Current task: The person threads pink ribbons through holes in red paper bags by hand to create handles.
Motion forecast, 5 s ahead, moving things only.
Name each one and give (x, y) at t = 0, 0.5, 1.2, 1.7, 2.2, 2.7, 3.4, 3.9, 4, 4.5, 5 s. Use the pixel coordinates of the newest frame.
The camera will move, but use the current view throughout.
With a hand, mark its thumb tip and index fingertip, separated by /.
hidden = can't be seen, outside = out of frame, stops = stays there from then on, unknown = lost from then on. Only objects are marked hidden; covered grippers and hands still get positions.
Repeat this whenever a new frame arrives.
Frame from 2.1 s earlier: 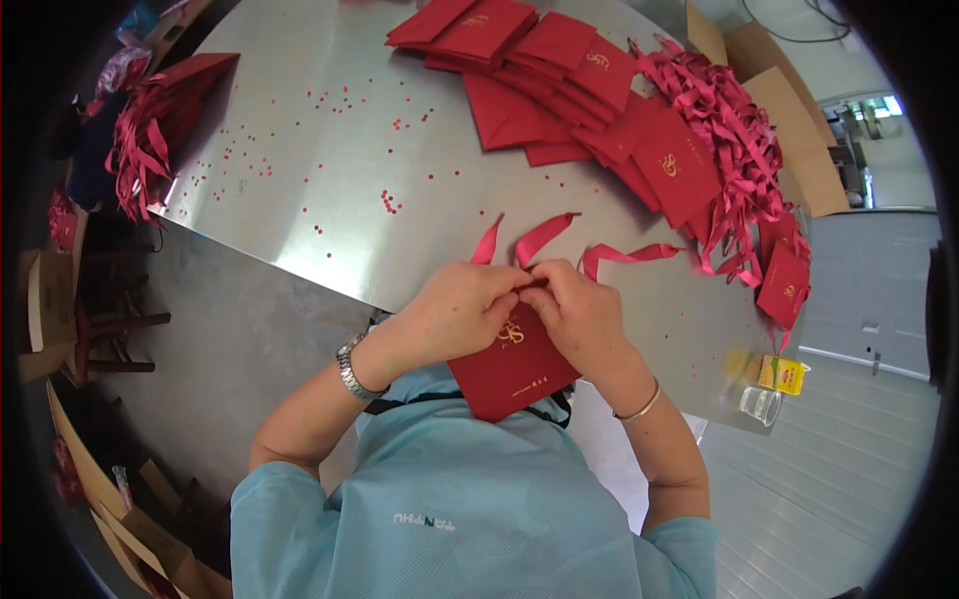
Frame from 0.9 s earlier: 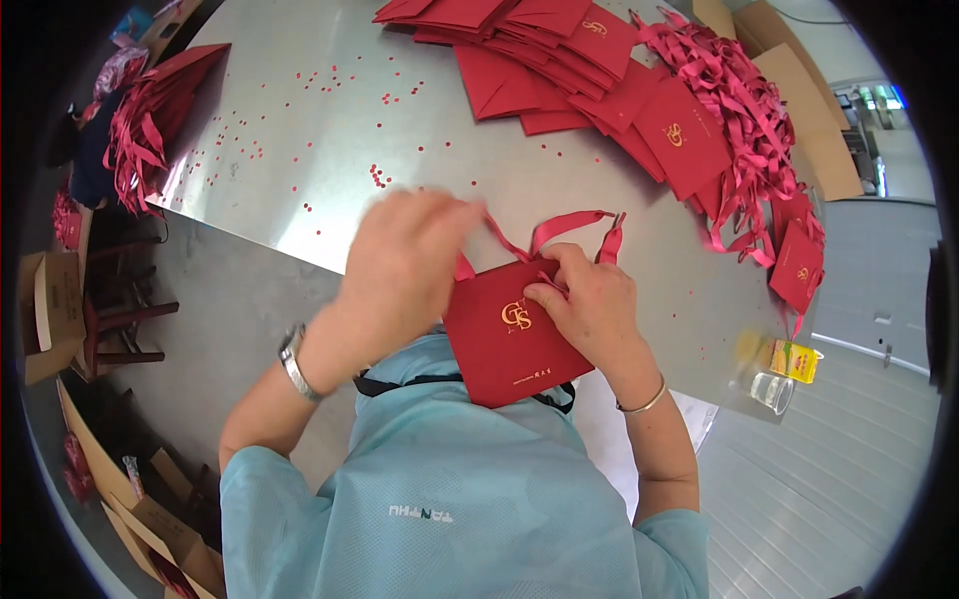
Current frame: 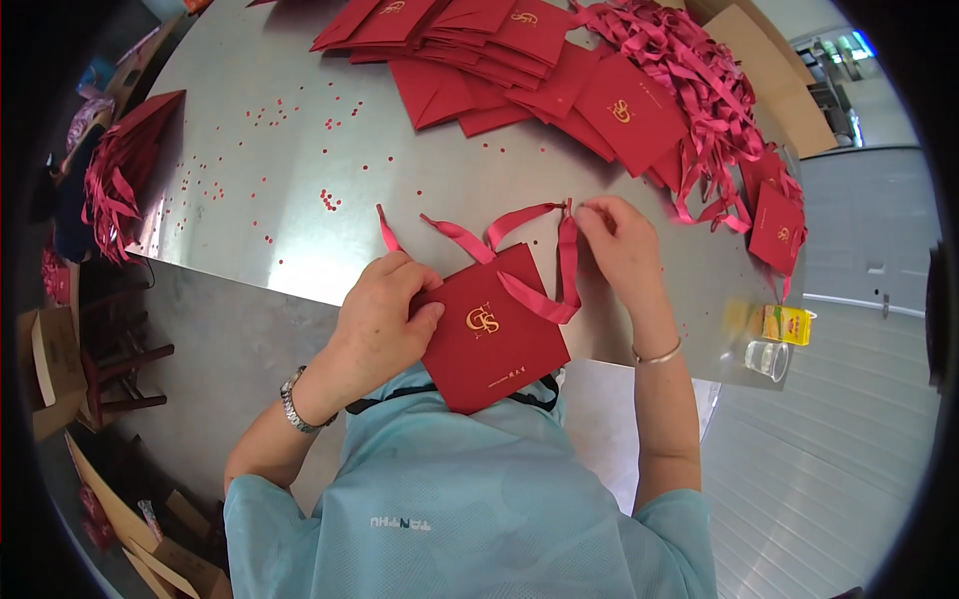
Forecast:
red paper bag with gold logo: (490, 328) (477, 319) (475, 319) (472, 319) (473, 317) (473, 318) (476, 323) (471, 326) (472, 326) (472, 327) (481, 327)
pink ribbon: (560, 311) (555, 278) (543, 302) (499, 266) (507, 268) (510, 266) (510, 270) (508, 269) (510, 270) (517, 274) (524, 278)
left hand: (434, 308)/(430, 291) (418, 302)/(408, 292) (416, 300)/(407, 290) (428, 306)/(427, 290) (435, 307)/(432, 303) (416, 295)/(418, 274) (418, 305)/(422, 299) (421, 306)/(427, 295) (419, 306)/(425, 295) (416, 300)/(421, 294) (427, 297)/(441, 298)
right hand: (587, 220)/(589, 212) (688, 294)/(697, 288) (693, 359)/(709, 365) (459, 289)/(470, 301) (450, 321)/(460, 305) (461, 313)/(467, 306) (458, 314)/(463, 316) (456, 307)/(461, 312) (453, 305)/(464, 314) (444, 305)/(455, 289) (441, 311)/(458, 292)

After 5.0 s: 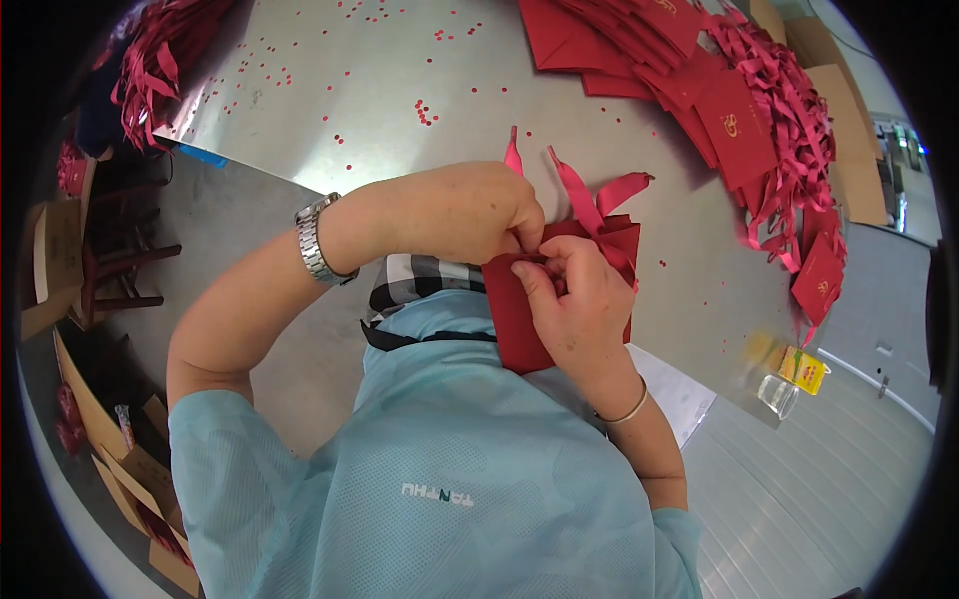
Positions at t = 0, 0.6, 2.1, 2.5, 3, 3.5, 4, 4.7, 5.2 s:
red paper bag with gold logo: (557, 292) (560, 278) (569, 280) (574, 289) (565, 289) (572, 295) (604, 275) (832, 281) (795, 265)
pink ribbon: (614, 255) (571, 304) (574, 243) (577, 251) (560, 239) (556, 241) (605, 233) (855, 289) (818, 276)
left hand: (506, 246)/(519, 251) (485, 223)/(499, 225) (517, 245)/(522, 232) (535, 247)/(544, 227) (481, 231)/(501, 202) (503, 249)/(522, 230) (509, 229)/(507, 218) (520, 214)/(525, 179) (505, 221)/(523, 205)
right hand: (519, 265)/(545, 250) (593, 312)/(624, 289) (591, 282)/(618, 245) (576, 169)/(590, 178) (590, 194)/(595, 183) (514, 184)/(531, 190) (672, 228)/(675, 205) (829, 310)/(833, 313) (801, 285)/(799, 298)

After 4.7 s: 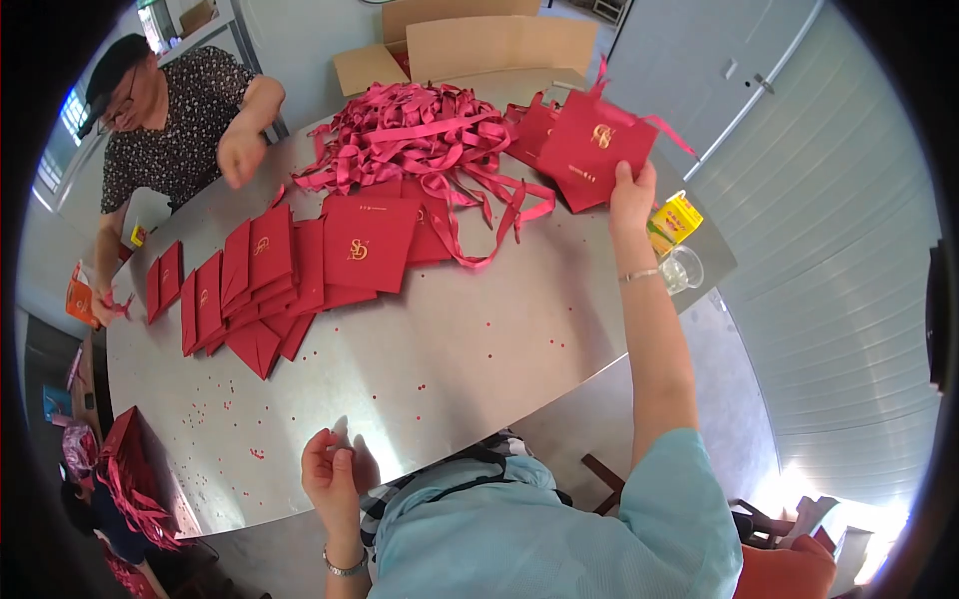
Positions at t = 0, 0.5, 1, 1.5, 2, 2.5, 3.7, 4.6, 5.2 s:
red paper bag with gold logo: (596, 145) (579, 174) (544, 144) (579, 157) (575, 142) (541, 153) (551, 165) stops
pink ribbon: (616, 114) (600, 149) (576, 128) (623, 159) (619, 125) (581, 142) (569, 141) stops
red paper bag with gold logo: (367, 243) (367, 243) (367, 243) (367, 243) (367, 243) (367, 243) (409, 302) (378, 403) (383, 438)
left hand: (341, 450)/(326, 430) (347, 456)/(343, 440) (345, 456)/(346, 445) (350, 452)/(351, 443) (356, 451)/(358, 442) (357, 453)/(361, 443) (351, 455)/(348, 445) (365, 392)/(345, 355) (384, 407)/(369, 390)
right hand: (621, 165)/(631, 156) (598, 178)/(615, 183) (565, 143)/(580, 151) (603, 173)/(616, 185) (609, 140)/(616, 142) (557, 170)/(590, 153) (468, 283)/(466, 246) (439, 284)/(432, 272) (431, 264)/(434, 265)

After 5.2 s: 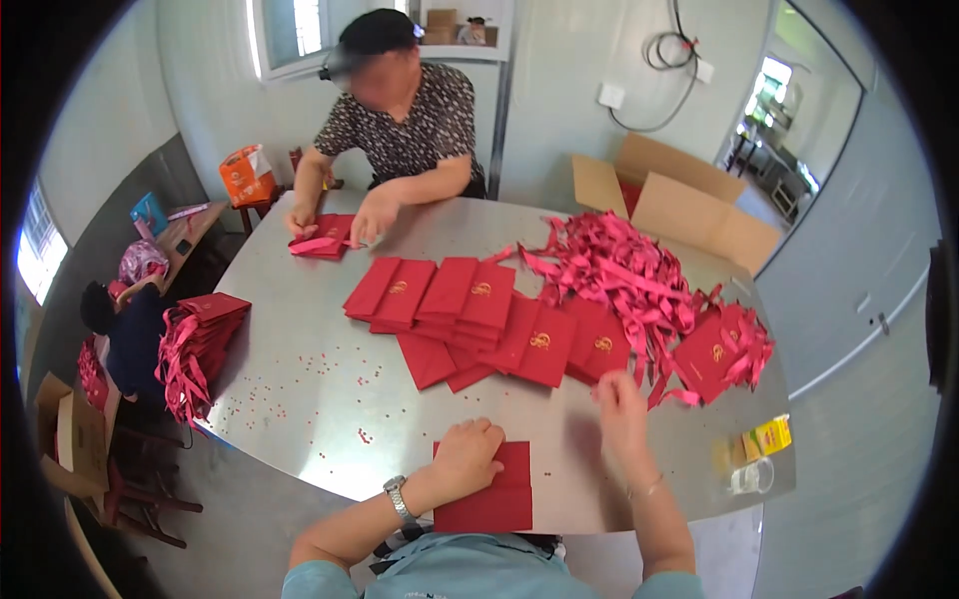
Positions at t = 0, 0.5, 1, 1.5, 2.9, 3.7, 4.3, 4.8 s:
red paper bag with gold logo: (484, 487) (469, 505) (444, 510) (455, 514) stops
pink ribbon: (640, 368) (584, 452) (555, 460) (561, 476) (546, 467) (534, 478) (522, 486) (504, 476)
left hand: (498, 465)/(496, 446) (494, 467)/(493, 457) (465, 478)/(470, 470) (466, 493)/(472, 487) (451, 469)/(461, 469) (446, 454)/(445, 456) (423, 494)/(424, 480) (405, 496)/(397, 490)
right hand: (602, 384)/(602, 386) (504, 474)/(507, 470) (490, 485)/(484, 478) (493, 494)/(491, 486) (469, 488)/(481, 475) (472, 503)/(484, 475) (497, 495)/(492, 464) (597, 468)/(587, 455)

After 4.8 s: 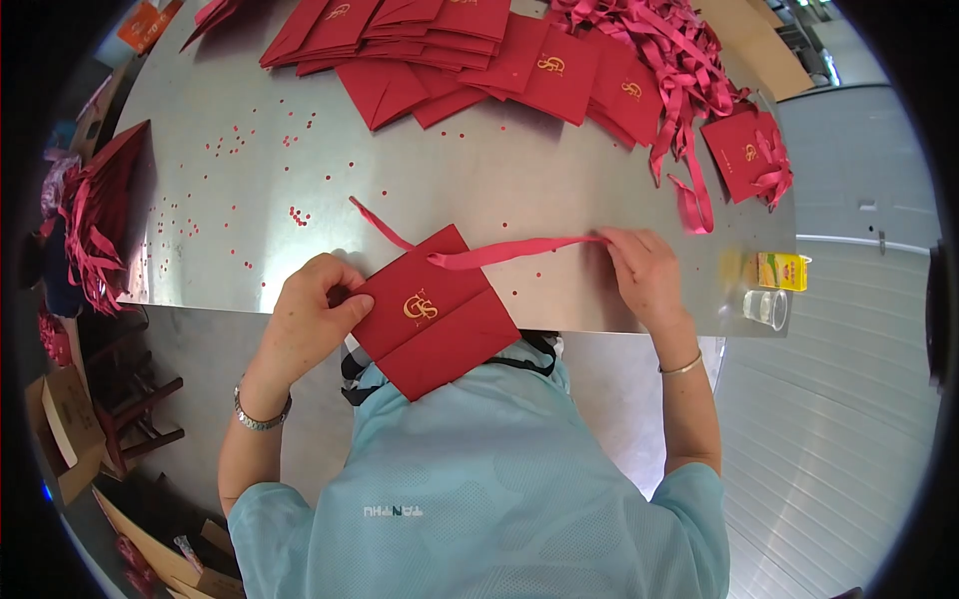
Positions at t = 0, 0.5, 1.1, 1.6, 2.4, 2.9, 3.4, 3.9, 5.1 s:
pink ribbon: (494, 253) (483, 299) (466, 276) (472, 274) (474, 278) (424, 252) (404, 237) (421, 241) (444, 290)
left hand: (365, 302)/(354, 296) (370, 301)/(368, 292) (365, 322)/(367, 312) (367, 315)/(363, 307) (371, 317)/(368, 308) (390, 311)/(388, 304) (386, 283)/(388, 282) (401, 285)/(399, 277) (402, 302)/(407, 279)
right hand: (616, 250)/(605, 231) (577, 415)/(550, 397) (398, 319)/(403, 315) (388, 311)/(407, 319) (392, 317)/(408, 320) (388, 303)/(412, 298) (393, 297)/(408, 269) (397, 313)/(413, 283) (437, 217)/(454, 222)

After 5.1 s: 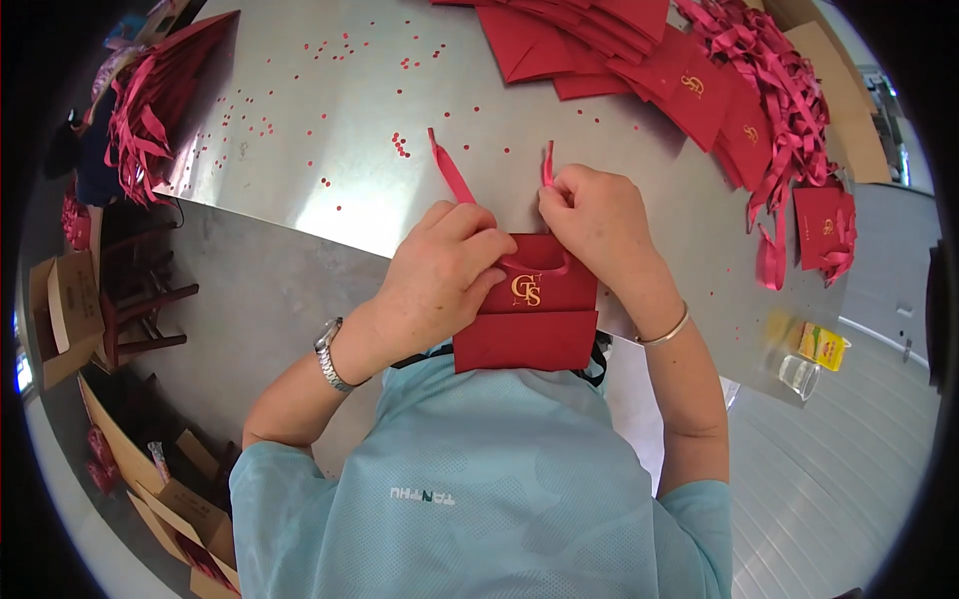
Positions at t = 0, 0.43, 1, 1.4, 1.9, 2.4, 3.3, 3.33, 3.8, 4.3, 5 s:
red paper bag with gold logo: (526, 302) (534, 303) (518, 303) (527, 305) (531, 314) (548, 302) (546, 231) (545, 233) (533, 247) (522, 291) (515, 290)
pink ribbon: (536, 270) (536, 252) (528, 236) (569, 213) (557, 205) (553, 195) (553, 127) (551, 126) (567, 133) (542, 172) (533, 175)
pink ribbon: hidden hidden hidden hidden hidden (787, 213) (697, 264) (693, 264) (689, 266) (675, 260) (664, 253)
left hand: (491, 269)/(506, 246) (503, 256)/(506, 242) (467, 242)/(486, 226) (517, 224)/(512, 217) (518, 265)/(532, 237) (562, 259)/(577, 228) (423, 217)/(445, 191) (448, 230)/(474, 205) (554, 209)/(570, 165) (538, 239)/(541, 226) (534, 233)/(540, 235)
right hand: (548, 193)/(561, 203) (565, 163)/(578, 175) (510, 281)/(507, 247) (515, 289)/(506, 248) (529, 277)/(527, 254) (766, 252)/(772, 240) (582, 266)/(587, 259) (580, 267)/(586, 260) (584, 262)/(588, 256) (571, 251)/(581, 247) (563, 252)/(574, 255)

